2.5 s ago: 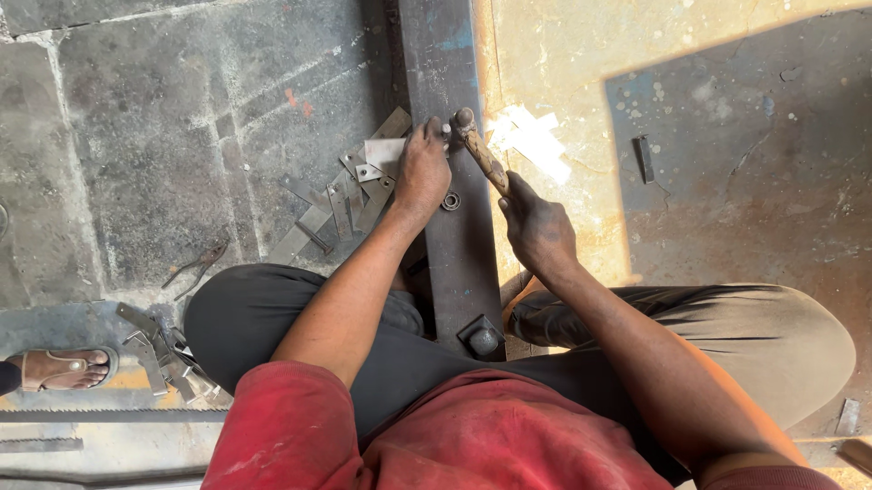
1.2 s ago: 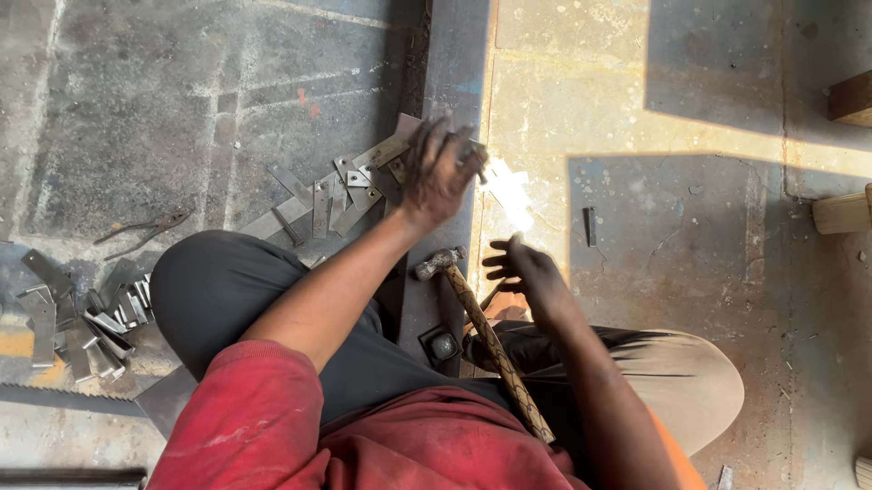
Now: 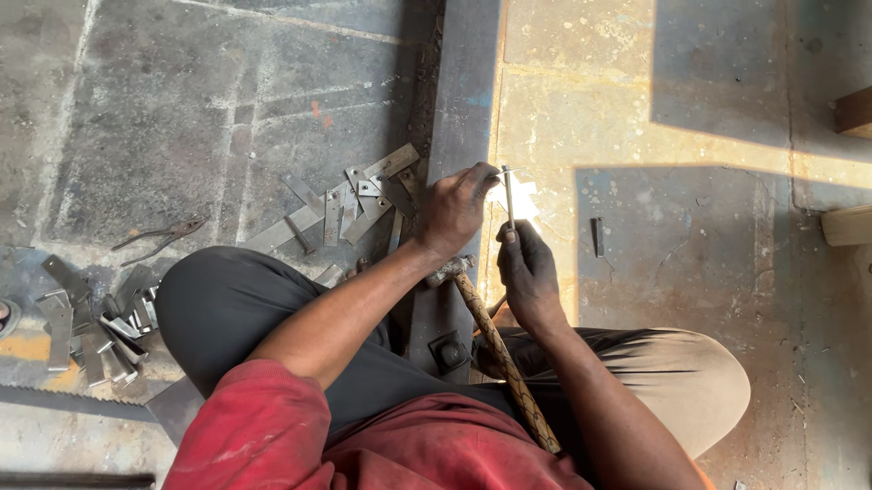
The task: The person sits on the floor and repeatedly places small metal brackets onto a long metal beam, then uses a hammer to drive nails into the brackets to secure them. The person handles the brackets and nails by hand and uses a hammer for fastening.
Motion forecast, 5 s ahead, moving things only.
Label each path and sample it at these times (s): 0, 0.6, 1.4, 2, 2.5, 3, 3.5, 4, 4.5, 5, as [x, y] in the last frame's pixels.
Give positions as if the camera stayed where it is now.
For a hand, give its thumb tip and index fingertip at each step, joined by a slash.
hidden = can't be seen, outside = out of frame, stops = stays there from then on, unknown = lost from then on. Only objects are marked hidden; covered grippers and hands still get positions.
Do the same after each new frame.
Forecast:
thin nail-like metal punch: [493, 171] [499, 171] [515, 230] [537, 236] [533, 229] [514, 245] [512, 255] [477, 201] [479, 207] [486, 213]
flat metal bracket strip: [510, 200] [506, 200] [525, 236] [569, 241] [574, 241] [403, 146] [387, 203] stops
left hand: [494, 180]/[494, 171] [478, 170]/[484, 153] [507, 244]/[496, 235] [521, 239]/[520, 229] [511, 214]/[522, 194] [405, 163]/[372, 142] [494, 257]/[511, 230] [474, 211]/[467, 193] [470, 214]/[463, 194] [479, 214]/[471, 197]
right hand: [505, 229]/[496, 241] [512, 234]/[500, 251] [523, 244]/[502, 260] [545, 247]/[535, 275] [546, 245]/[543, 265] [514, 254]/[512, 275] [512, 254]/[507, 253] [538, 201]/[536, 201] [473, 167]/[480, 151] [507, 232]/[506, 203]

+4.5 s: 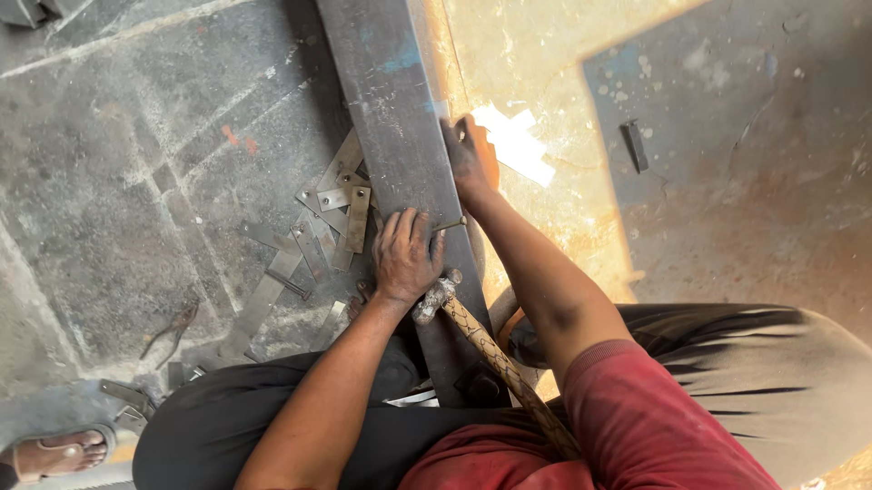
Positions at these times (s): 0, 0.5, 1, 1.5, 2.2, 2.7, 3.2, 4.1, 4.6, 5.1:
thin nail-like metal punch: [448, 225] [459, 228] [454, 221] [443, 220] [335, 247] [383, 219] [390, 217] [395, 213] stops
flat metal bracket strip: hidden hidden [524, 188] [505, 226] [454, 226] [447, 237] stops
left hand: [440, 236]/[424, 215] [450, 234]/[435, 216] [445, 227]/[431, 208] [452, 225]/[430, 201] [351, 249]/[345, 245] [392, 222]/[386, 215] [401, 224]/[397, 212] [398, 223]/[395, 211] [404, 227]/[396, 209] [403, 220]/[396, 205]
right hand: [435, 153]/[439, 127] [499, 216]/[489, 183] [495, 212]/[494, 192] [525, 209]/[536, 190] [480, 215]/[485, 197] [477, 222]/[482, 202] [476, 222]/[481, 203] [477, 221]/[483, 206] [473, 224]/[477, 205] [478, 210]/[502, 189]

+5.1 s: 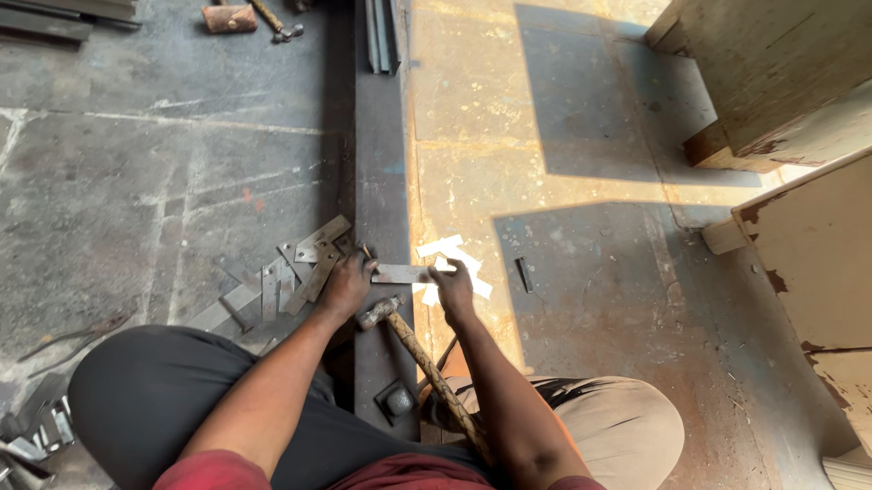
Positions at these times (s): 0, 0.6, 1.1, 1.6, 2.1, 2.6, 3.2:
ball-peen hammer with wooden handle: [429, 370] [429, 370] [429, 370] [435, 318] [573, 304] [558, 222] [559, 240]
thin nail-like metal punch: [369, 257] [364, 257] [370, 258] [385, 260] [388, 258] [388, 260] [382, 257]
left hand: [373, 261]/[368, 253] [369, 259]/[362, 252] [373, 261]/[365, 254] [371, 274]/[381, 250] [374, 273]/[394, 245] [373, 269]/[393, 241] [379, 258]/[384, 251]
right hand: [430, 265]/[449, 257] [555, 347]/[504, 289] [466, 303]/[458, 277] [452, 373]/[463, 344] [502, 318]/[551, 280] [508, 314]/[539, 264] [507, 318]/[530, 281]

